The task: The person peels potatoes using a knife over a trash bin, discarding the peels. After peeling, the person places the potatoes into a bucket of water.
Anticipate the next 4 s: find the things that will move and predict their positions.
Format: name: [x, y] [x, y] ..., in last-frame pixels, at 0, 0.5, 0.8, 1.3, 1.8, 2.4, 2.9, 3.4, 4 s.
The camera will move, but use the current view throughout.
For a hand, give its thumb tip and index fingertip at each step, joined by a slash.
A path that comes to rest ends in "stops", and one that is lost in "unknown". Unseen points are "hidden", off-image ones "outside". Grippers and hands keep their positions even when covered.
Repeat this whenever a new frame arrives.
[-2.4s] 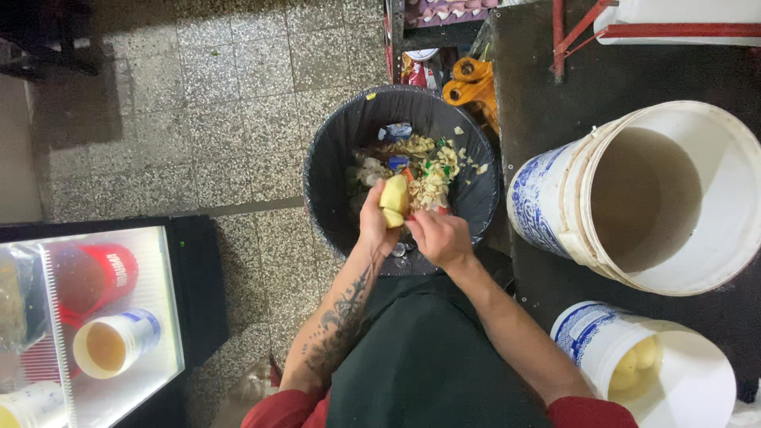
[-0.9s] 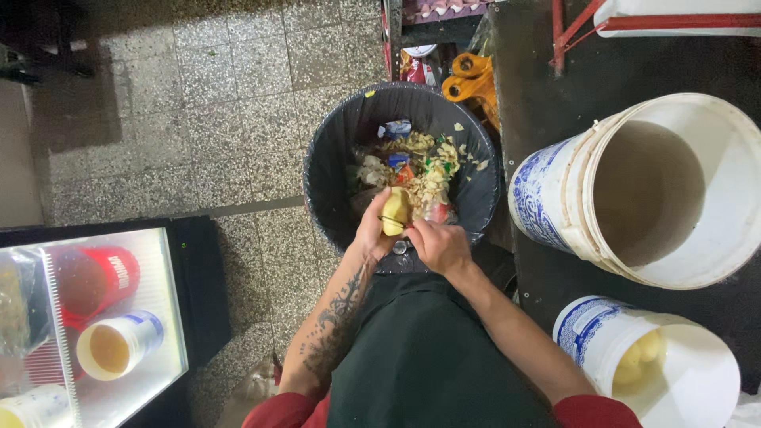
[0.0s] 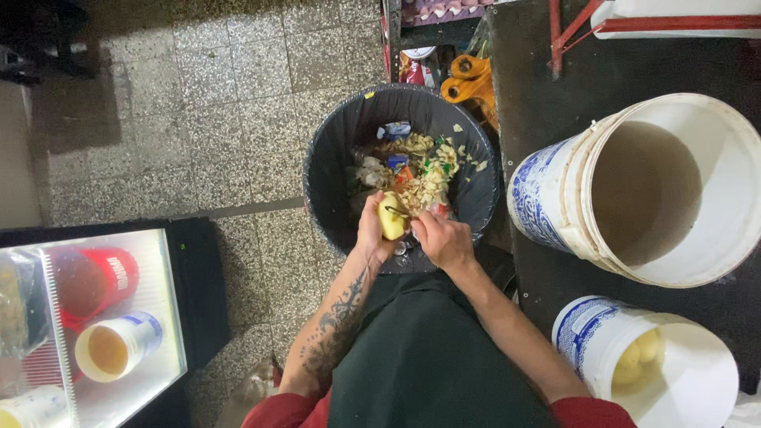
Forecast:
red-handled peeling knife: [408, 215] [416, 217] [425, 208] [410, 206] [399, 208] [415, 208] [399, 221] [399, 226] [416, 210]
right hand: [411, 223]/[422, 221] [411, 224]/[421, 227] [425, 214]/[434, 220] [412, 218]/[419, 222] [400, 215]/[415, 219] [416, 217]/[426, 226] [400, 228]/[411, 230] [404, 230]/[410, 226] [411, 221]/[419, 229]

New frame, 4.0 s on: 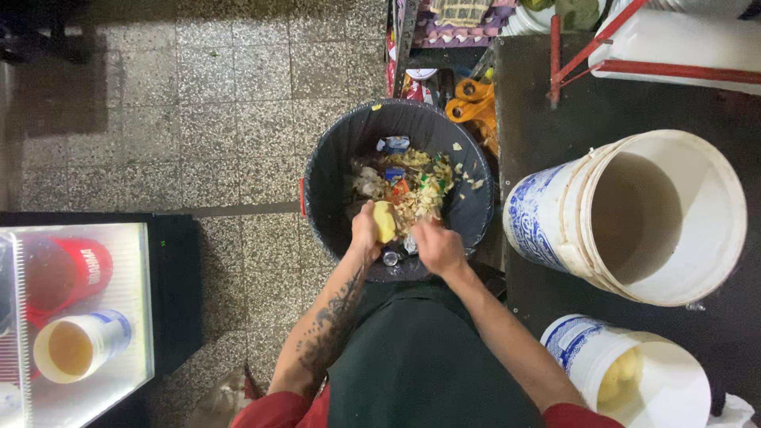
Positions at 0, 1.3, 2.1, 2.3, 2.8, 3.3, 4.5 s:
peeled yellow potato: [384, 221] [390, 224] [390, 230] stops
red-handled peeling knife: [417, 219] [405, 220] [420, 225] [401, 237] [411, 232] [421, 224] [421, 226]
left hand: [372, 199]/[385, 210] [386, 198]/[396, 208] [388, 210]/[394, 219] [387, 210]/[393, 220] [387, 211]/[394, 221] [389, 212]/[397, 223] [377, 206]/[399, 220]
right hand: [413, 229]/[418, 238] [404, 230]/[410, 234] [423, 233]/[430, 238] [405, 244]/[412, 244] [409, 239]/[418, 247] [424, 229]/[430, 234] [421, 233]/[424, 234]

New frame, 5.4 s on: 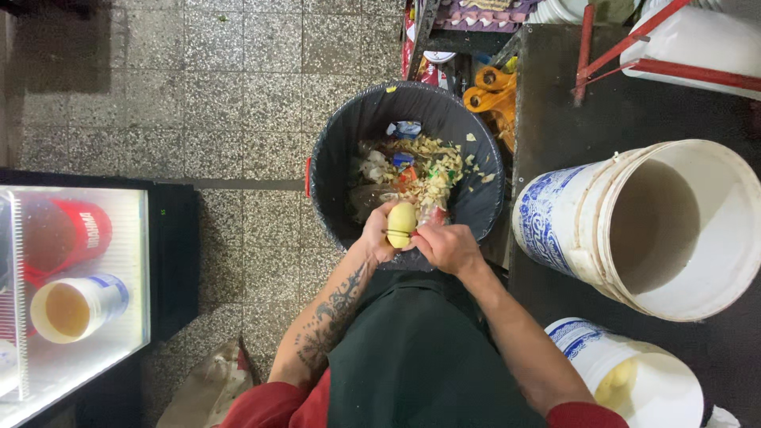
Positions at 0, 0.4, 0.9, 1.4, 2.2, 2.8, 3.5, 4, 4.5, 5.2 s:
peeled yellow potato: [402, 225] [403, 227] [398, 230] [390, 217] [397, 216] [395, 214] [401, 209] [398, 208] [396, 211] [398, 219]
red-handled peeling knife: [410, 234] [415, 231] [439, 210] [438, 210] [441, 199] [432, 207] [421, 217] [429, 205] [427, 206] [413, 217]
left hand: [401, 199]/[413, 206] [402, 208]/[412, 213] [398, 208]/[407, 219] [384, 192]/[401, 201] [387, 190]/[406, 201] [387, 188]/[404, 200] [390, 185]/[405, 196] [386, 187]/[403, 196] [389, 188]/[402, 198] [393, 197]/[401, 204]
right hand: [414, 237]/[423, 237] [413, 237]/[429, 243] [437, 212]/[450, 220] [444, 213]/[443, 232] [439, 201]/[442, 211] [429, 211]/[438, 220] [418, 227]/[422, 227] [431, 212]/[438, 214] [429, 211]/[438, 214] [408, 223]/[414, 221]

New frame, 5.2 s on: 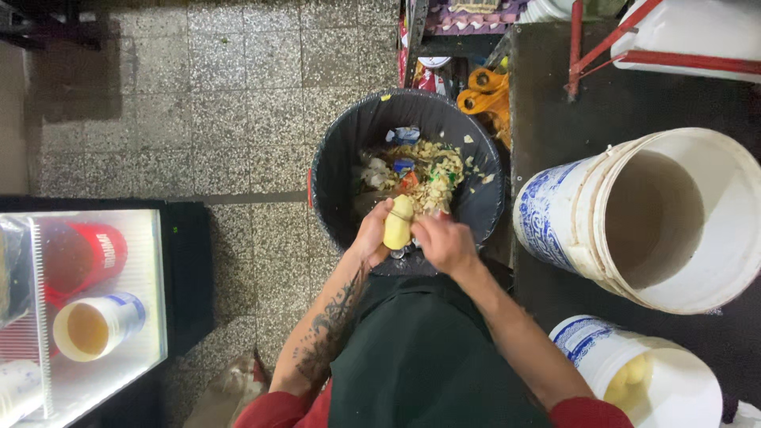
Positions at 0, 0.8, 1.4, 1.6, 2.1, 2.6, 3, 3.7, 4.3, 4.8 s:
peeled yellow potato: [398, 222] [394, 230] [388, 233] [383, 223] [384, 214] [386, 226] [355, 246] [348, 249] [349, 245] [349, 242]
red-handled peeling knife: [411, 220] [424, 213] [431, 213] [437, 216] [435, 218] [447, 217] [478, 142] [469, 142] [473, 126] [476, 119]
left hand: [391, 201]/[400, 208] [391, 206]/[395, 212] [393, 218]/[402, 210] [381, 204]/[395, 212] [377, 191]/[394, 197] [382, 206]/[390, 209] [349, 227]/[361, 228] [341, 230]/[353, 233] [344, 225]/[357, 231] [344, 222]/[356, 227]
right hand: [407, 227]/[414, 224] [422, 217]/[434, 224] [434, 218]/[441, 230] [439, 216]/[434, 230] [439, 224]/[440, 229] [438, 218]/[447, 220] [470, 152]/[482, 134] [462, 146]/[474, 134] [471, 134]/[479, 123] [470, 129]/[477, 132]

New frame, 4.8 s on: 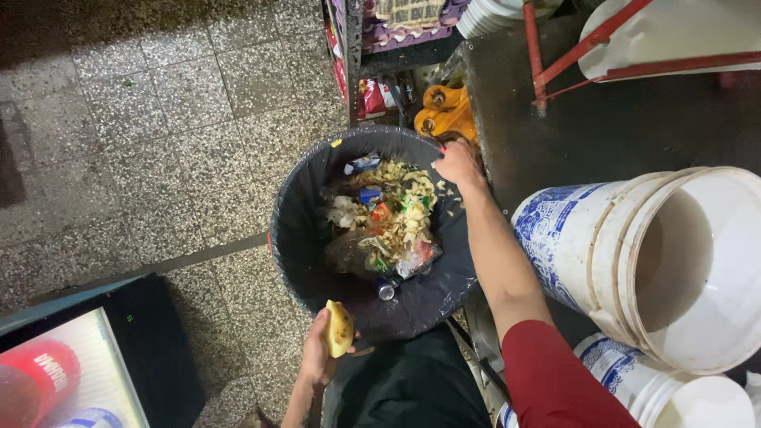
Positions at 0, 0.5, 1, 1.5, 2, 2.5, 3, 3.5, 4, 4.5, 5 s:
peeled yellow potato: [339, 329] [338, 327] [336, 328] [341, 319] [356, 293] [371, 295] [368, 303] [369, 302] [363, 303] [367, 308] [363, 320]
red-handled peeling knife: [442, 149] [437, 155] [438, 157] [422, 209] [419, 271] [385, 330] [383, 319] [385, 314] [382, 309] [399, 294] [397, 303]
left hand: [327, 309]/[342, 307] [327, 307]/[341, 307] [324, 308]/[339, 305] [330, 300]/[343, 299] [344, 273]/[362, 274] [358, 279]/[379, 281] [361, 284]/[380, 295] [360, 284]/[377, 297] [355, 285]/[372, 297] [361, 288]/[377, 303] [359, 300]/[377, 306]
right hand: [438, 162]/[446, 162] [438, 161]/[445, 142] [440, 165]/[449, 152] [430, 221]/[419, 194] [411, 279]/[414, 271] [385, 340]/[403, 337] [388, 328]/[402, 322] [384, 323]/[398, 320] [386, 320]/[399, 319] [402, 298]/[413, 301] [395, 311]/[406, 315]

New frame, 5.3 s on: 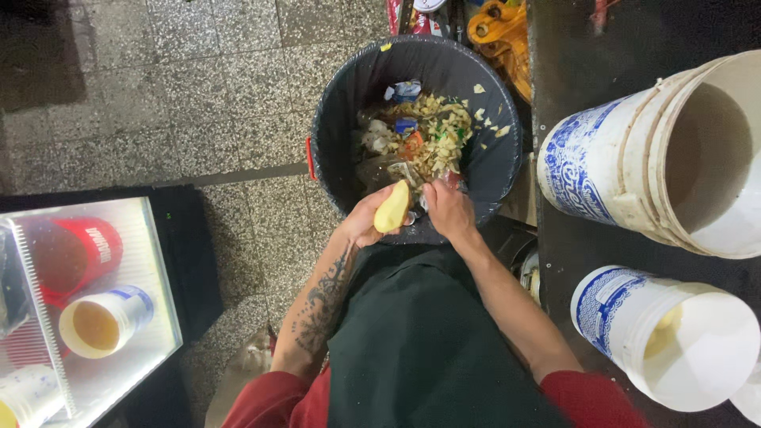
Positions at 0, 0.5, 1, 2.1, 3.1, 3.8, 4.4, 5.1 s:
red-handled peeling knife: [423, 187] [428, 196] [439, 185] [429, 187] [405, 209] [428, 189] [427, 188] [404, 207]
left hand: [395, 185]/[408, 189] [402, 198]/[411, 187] [391, 177]/[409, 187] [394, 178]/[411, 193] [385, 181]/[399, 198] [385, 186]/[403, 205] [393, 218]/[398, 196] [383, 184]/[394, 175]
right hand: [423, 188]/[434, 196] [427, 196]/[434, 206] [435, 192]/[443, 203] [426, 191]/[440, 196] [408, 214]/[421, 222] [426, 191]/[438, 198] [424, 192]/[437, 197] [405, 215]/[420, 217]

